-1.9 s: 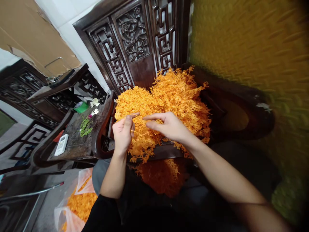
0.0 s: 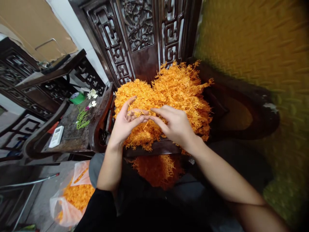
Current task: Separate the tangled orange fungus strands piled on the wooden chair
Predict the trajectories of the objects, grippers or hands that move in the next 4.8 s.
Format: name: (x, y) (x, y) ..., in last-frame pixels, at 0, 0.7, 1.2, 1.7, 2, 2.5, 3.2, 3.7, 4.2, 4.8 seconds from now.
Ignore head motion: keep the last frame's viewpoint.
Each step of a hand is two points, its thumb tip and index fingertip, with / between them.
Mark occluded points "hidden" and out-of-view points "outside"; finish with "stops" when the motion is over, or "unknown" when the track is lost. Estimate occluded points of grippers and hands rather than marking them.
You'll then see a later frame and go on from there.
branching orange fungus strand: (142, 118) (109, 102) (137, 119) (140, 115) (106, 103) (132, 123) (145, 121) (105, 101) (117, 105) (119, 106)
left hand: (145, 118)/(137, 99) (124, 106)/(112, 95) (135, 112)/(131, 99) (134, 114)/(131, 101) (112, 107)/(106, 101) (128, 110)/(125, 108) (147, 120)/(142, 109) (121, 110)/(112, 109) (127, 113)/(129, 111) (133, 117)/(134, 109)
right hand: (150, 118)/(148, 111) (161, 121)/(158, 122) (151, 119)/(149, 123) (155, 116)/(159, 122) (165, 113)/(167, 118) (141, 130)/(138, 122) (149, 121)/(150, 125) (175, 100)/(176, 102) (170, 104)/(167, 100) (180, 101)/(173, 96)

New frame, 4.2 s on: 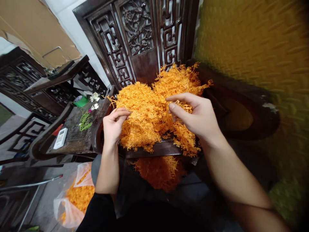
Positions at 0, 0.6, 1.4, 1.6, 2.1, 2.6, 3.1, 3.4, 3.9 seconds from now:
branching orange fungus strand: (118, 107) (120, 108) (130, 113) (130, 113) (112, 105) (97, 102) (128, 108) (118, 106) (134, 121)
left hand: (128, 114)/(130, 113) (134, 118)/(135, 110) (140, 113)/(132, 115) (137, 112)/(132, 115) (124, 112)/(120, 113) (111, 106)/(106, 111) (137, 112)/(131, 116) (129, 108)/(124, 112) (140, 120)/(130, 123)
right hand: (169, 105)/(166, 101) (177, 102)/(171, 98) (161, 113)/(159, 109) (156, 114)/(156, 113) (175, 98)/(177, 98) (152, 129)/(158, 138) (151, 119)/(148, 107) (179, 153)/(172, 150) (157, 107)/(158, 112)

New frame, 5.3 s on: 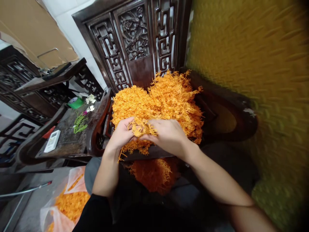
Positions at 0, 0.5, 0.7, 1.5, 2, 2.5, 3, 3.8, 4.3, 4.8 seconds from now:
branching orange fungus strand: (138, 129) (99, 107) (116, 111) (138, 122) (133, 120) (123, 118) (125, 118) (123, 118) (107, 116) (109, 113)
left hand: (144, 130)/(136, 131) (118, 113)/(109, 123) (127, 113)/(118, 122) (144, 124)/(137, 126) (134, 118)/(129, 124) (122, 111)/(119, 120) (125, 114)/(122, 123) (124, 111)/(121, 123) (106, 108)/(106, 119) (109, 109)/(108, 121)
right hand: (142, 135)/(143, 122) (198, 85)/(196, 94) (175, 100)/(183, 101) (154, 109)/(153, 102) (163, 108)/(158, 101) (155, 127)/(167, 134) (147, 121)/(143, 115) (144, 126)/(141, 120) (136, 143)/(141, 147) (135, 140)/(143, 145)

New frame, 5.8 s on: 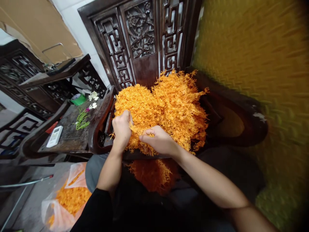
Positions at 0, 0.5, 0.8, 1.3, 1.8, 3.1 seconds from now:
branching orange fungus strand: (133, 131) (121, 135) (144, 132) (123, 136) (70, 120) (127, 109)
left hand: (129, 117)/(130, 121) (134, 125)/(134, 125) (142, 128)/(142, 130) (132, 125)/(134, 125) (71, 115)/(65, 132) (124, 127)/(126, 126)
right hand: (140, 138)/(146, 148) (152, 129)/(155, 140) (152, 125)/(161, 134) (179, 142)/(195, 161) (129, 92)/(129, 85) (136, 110)/(141, 107)

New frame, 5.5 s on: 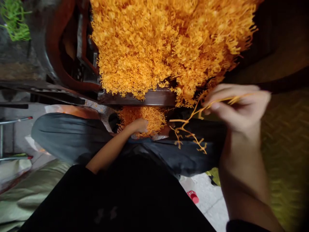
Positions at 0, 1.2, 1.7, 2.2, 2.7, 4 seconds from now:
left hand: (144, 130)/(145, 129) (98, 35)/(98, 41) (89, 17)/(97, 19) (96, 24)/(97, 16) (115, 47)/(115, 41) (202, 5)/outside
right hand: (203, 103)/(202, 105) (90, 18)/(81, 22) outside (109, 31)/outside unknown

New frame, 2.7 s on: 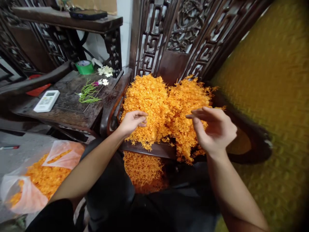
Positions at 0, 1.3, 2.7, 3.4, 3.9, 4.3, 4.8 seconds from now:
long tufted orange fungus strand: hidden hidden hidden hidden (210, 105) (221, 100) (255, 71)
left hand: (145, 117)/(146, 115) (190, 112)/(195, 107) (196, 116)/(203, 112) (185, 127)/(191, 114) (186, 128)/(192, 113) (188, 126)/(193, 111) (187, 127)/(191, 116)
right hand: (191, 120)/(202, 107) (194, 129)/(198, 117) (197, 96)/(201, 94) (205, 115)/(206, 112) (213, 107)/(216, 106) (245, 86)/(242, 87) outside

